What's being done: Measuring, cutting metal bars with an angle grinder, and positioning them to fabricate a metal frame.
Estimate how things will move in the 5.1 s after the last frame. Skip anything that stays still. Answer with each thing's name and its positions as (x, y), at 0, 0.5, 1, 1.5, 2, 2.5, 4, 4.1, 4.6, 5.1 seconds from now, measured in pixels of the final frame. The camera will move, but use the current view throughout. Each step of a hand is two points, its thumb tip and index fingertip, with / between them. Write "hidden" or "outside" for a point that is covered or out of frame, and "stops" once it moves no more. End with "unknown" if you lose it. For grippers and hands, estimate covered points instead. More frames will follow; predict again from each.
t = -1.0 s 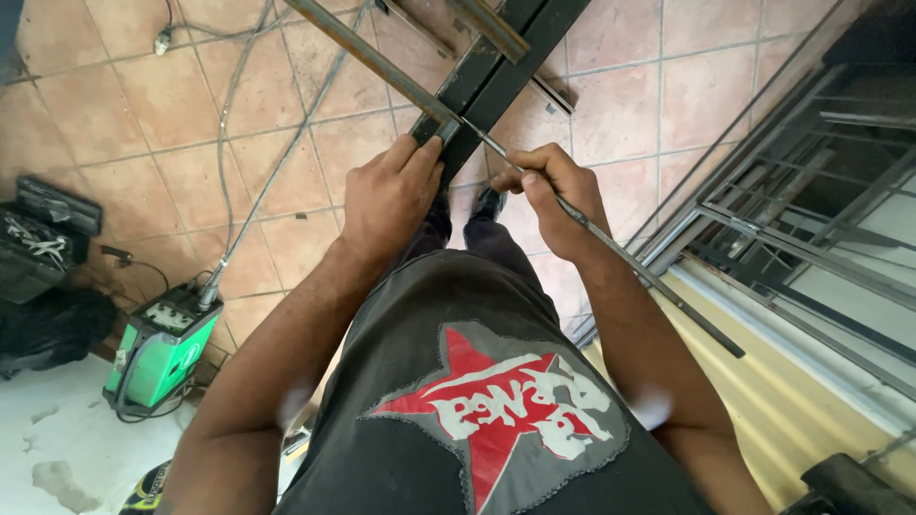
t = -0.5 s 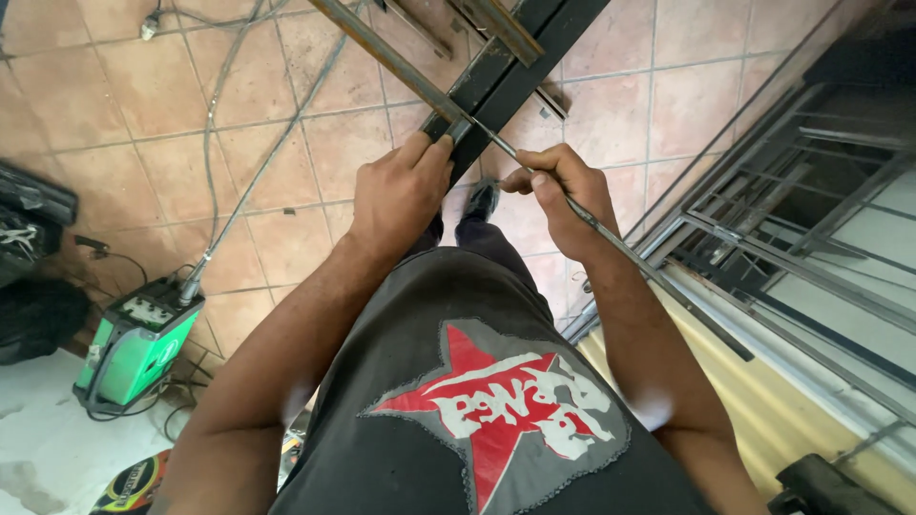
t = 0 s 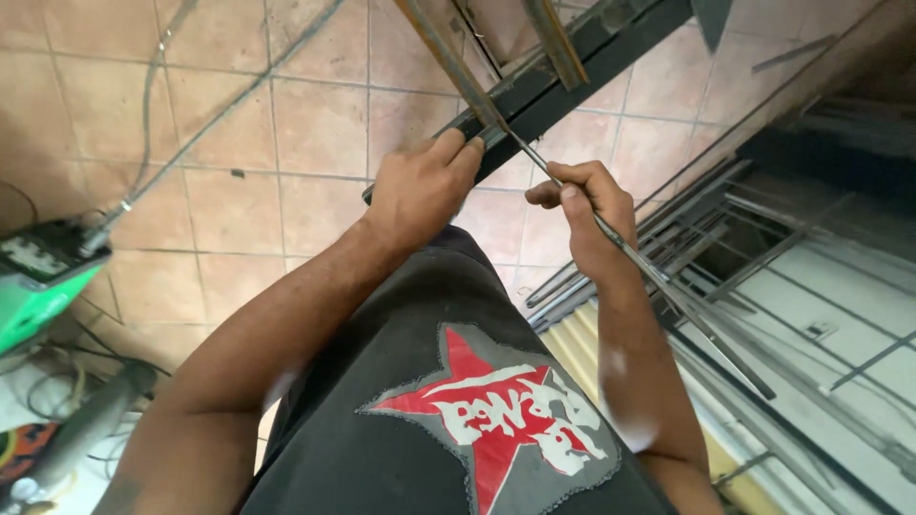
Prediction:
pointed metal rod: (637, 259) (639, 249) (683, 184) (637, 49) (506, 31) (699, 179) (349, 378) (348, 332) (328, 294) (321, 326)
short angle iron bar: (434, 162) (429, 162) (430, 161) (435, 165) (428, 153) (421, 150) (424, 186) (428, 187) (420, 193) (413, 195)
left hand: (472, 154)/(475, 152) (462, 152)/(468, 154) (465, 153)/(468, 151) (465, 161)/(466, 163) (472, 160)/(474, 157) (463, 149)/(470, 145) (419, 225)/(416, 205) (428, 221)/(422, 204) (438, 220)/(431, 208) (452, 222)/(442, 220)
right hand: (567, 186)/(546, 171) (569, 180)/(549, 168) (555, 127)/(542, 129) (507, 75)/(508, 103) (448, 87)/(480, 116) (568, 101)/(550, 118) (400, 284)/(422, 271) (380, 253)/(418, 254) (348, 230)/(373, 251) (332, 244)/(348, 244)

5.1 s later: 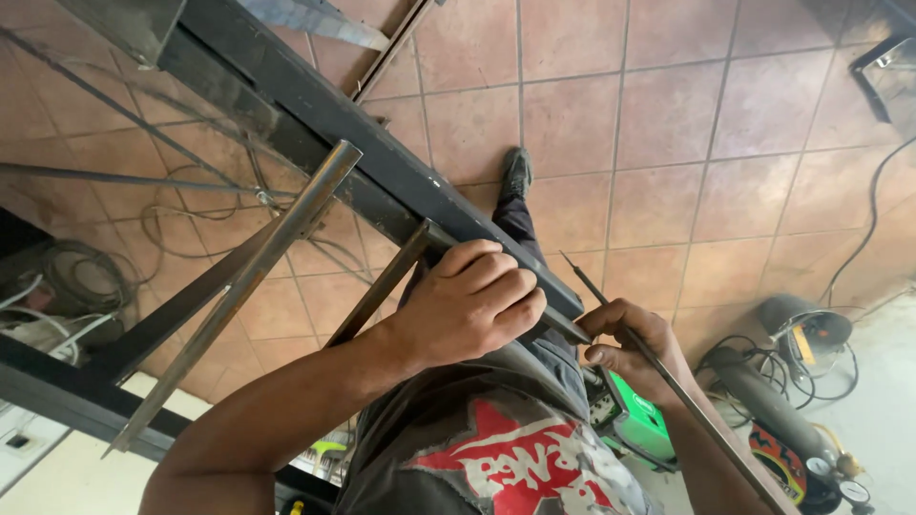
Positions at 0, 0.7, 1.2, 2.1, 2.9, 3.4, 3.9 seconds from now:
pointed metal rod: (670, 379) (660, 384) (665, 387) (524, 407) (518, 409) (503, 405) (541, 428)
short angle iron bar: (515, 290) (512, 287) (511, 283) (480, 271) (489, 266) stops
left hand: (538, 293)/(538, 294) (533, 293)/(533, 291) (531, 302)/(526, 301) (531, 299)/(504, 302) (538, 344)/(530, 306) (540, 294)/(546, 288) (535, 297)/(537, 296)
right hand: (574, 356)/(576, 327) (575, 348)/(578, 331) (573, 344)/(579, 327) (447, 405)/(486, 355) (428, 371)/(475, 353) (417, 369)/(461, 344) (438, 364)/(472, 350)

